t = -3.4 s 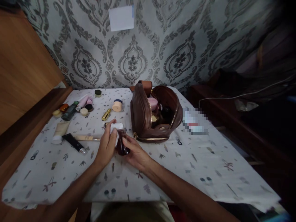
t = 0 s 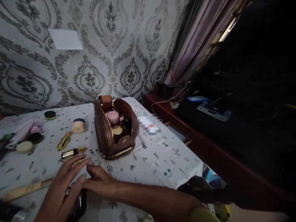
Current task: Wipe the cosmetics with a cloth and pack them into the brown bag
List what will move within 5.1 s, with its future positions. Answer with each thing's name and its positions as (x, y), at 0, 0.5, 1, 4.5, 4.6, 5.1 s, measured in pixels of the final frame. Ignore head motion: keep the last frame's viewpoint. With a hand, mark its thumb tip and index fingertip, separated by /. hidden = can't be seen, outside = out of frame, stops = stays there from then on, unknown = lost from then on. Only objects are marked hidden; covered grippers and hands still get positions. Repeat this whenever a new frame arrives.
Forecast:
brown bottle with white cap: (78, 200) (77, 179) (80, 177) (126, 135) (127, 135) (128, 133)
white cloth: (79, 176) (72, 175) (67, 175) hidden (120, 158) (117, 156)
right hand: (74, 185)/(75, 181) (78, 183)/(77, 169) (72, 185)/(77, 165) (135, 130)/(129, 132) (134, 130)/(127, 130) (135, 129)/(131, 132)

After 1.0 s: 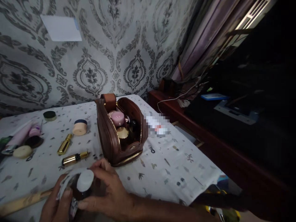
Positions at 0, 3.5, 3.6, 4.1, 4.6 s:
brown bottle with white cap: (82, 191) (133, 140) (133, 139) (134, 137) (132, 138)
white cloth: (67, 188) hidden (128, 170) (125, 169) (124, 167)
left hand: (70, 186)/(74, 172) (125, 177)/(130, 155) (121, 176)/(129, 151) (121, 175)/(128, 150) (121, 173)/(128, 148)
right hand: (71, 217)/(77, 182) (143, 135)/(137, 138) (142, 135)/(134, 134) (143, 134)/(139, 137) (140, 134)/(134, 135)

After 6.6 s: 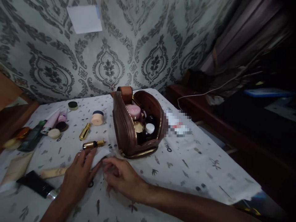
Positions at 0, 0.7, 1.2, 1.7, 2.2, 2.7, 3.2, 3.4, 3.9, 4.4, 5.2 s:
white cloth: (101, 158) (107, 177) (98, 166) (101, 165) (94, 170) (97, 162) (101, 176) (103, 176) (97, 179) (99, 162) (88, 192)
pale pink bottle with yellow cap: hidden hidden (102, 179) (103, 179) (99, 179) (100, 173) (100, 185) (99, 189) (96, 197) (99, 178) (100, 173)
left hand: (99, 161)/(96, 149) (103, 179)/(104, 169) (95, 167)/(102, 163) (96, 167)/(108, 162) (89, 162)/(102, 164) (90, 163)/(100, 167) (98, 179)/(107, 173) (98, 176)/(106, 176) (98, 163)/(99, 178) (93, 158)/(105, 157) (93, 159)/(97, 159)
right hand: (104, 178)/(99, 165) (106, 183)/(103, 165) (96, 208)/(108, 172) (101, 191)/(102, 174) (100, 192)/(96, 175) (101, 179)/(103, 163) (101, 182)/(105, 161) (99, 187)/(102, 162) outside/(96, 162) (96, 198)/(104, 157) (93, 189)/(106, 152)

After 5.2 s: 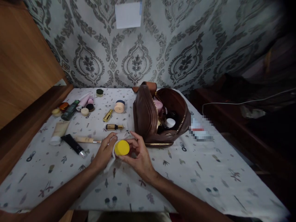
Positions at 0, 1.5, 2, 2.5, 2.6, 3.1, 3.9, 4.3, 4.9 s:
white cloth: (111, 158) (117, 140) (114, 148) (109, 157) (109, 158) (119, 140) (147, 142) (163, 144) (162, 145)
pale pink bottle with yellow cap: (122, 148) (122, 150) (122, 149) (121, 150) (121, 150) (126, 154) (174, 116) (165, 125) hidden
left hand: (119, 135)/(119, 137) (124, 139)/(124, 138) (121, 134)/(123, 137) (116, 132)/(120, 153) (115, 132)/(120, 149) (120, 141)/(121, 146) (153, 145)/(165, 138) (151, 145)/(163, 138) (150, 146)/(163, 140)
right hand: (117, 156)/(128, 134) (117, 157)/(122, 144) (118, 156)/(121, 142) (118, 158)/(123, 139) (117, 160)/(122, 141) (121, 162)/(123, 148) (173, 123)/(172, 113) (164, 130)/(166, 127) (162, 131)/(160, 130)

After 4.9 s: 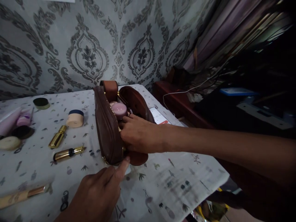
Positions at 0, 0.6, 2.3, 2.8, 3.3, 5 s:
white cloth: (127, 170) (128, 170) hidden hidden outside (53, 173)
gold and black dropper bottle: (68, 154) (68, 154) (68, 154) (68, 154) (68, 154) (60, 171)
right hand: (128, 143)/(126, 141) (126, 141)/(123, 137) (140, 134)/(140, 140) (141, 130)/(140, 135) (142, 127)/(141, 134) (126, 148)/(118, 149)

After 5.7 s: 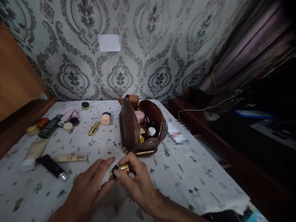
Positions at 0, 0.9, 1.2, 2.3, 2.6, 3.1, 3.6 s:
white cloth: (107, 176) (94, 198) (85, 192) (46, 171) (36, 177) (80, 179) hidden
gold and black dropper bottle: (119, 171) (110, 167) (103, 156) (102, 134) (98, 135) (100, 138) (100, 138)
black tube with silver cap: (52, 167) (52, 167) (52, 167) (55, 166) (49, 169) (99, 159) (119, 159)
left hand: (111, 178)/(114, 160) (102, 146)/(106, 168) (95, 148)/(98, 159) (55, 164)/(51, 166) (51, 168)/(50, 167) (90, 175)/(93, 162) unknown
right hand: (115, 171)/(120, 170) (114, 170)/(117, 167) (104, 157)/(104, 155) (98, 135)/(100, 134) (95, 141)/(97, 132) (98, 154)/(96, 152) (122, 158)/(116, 151)

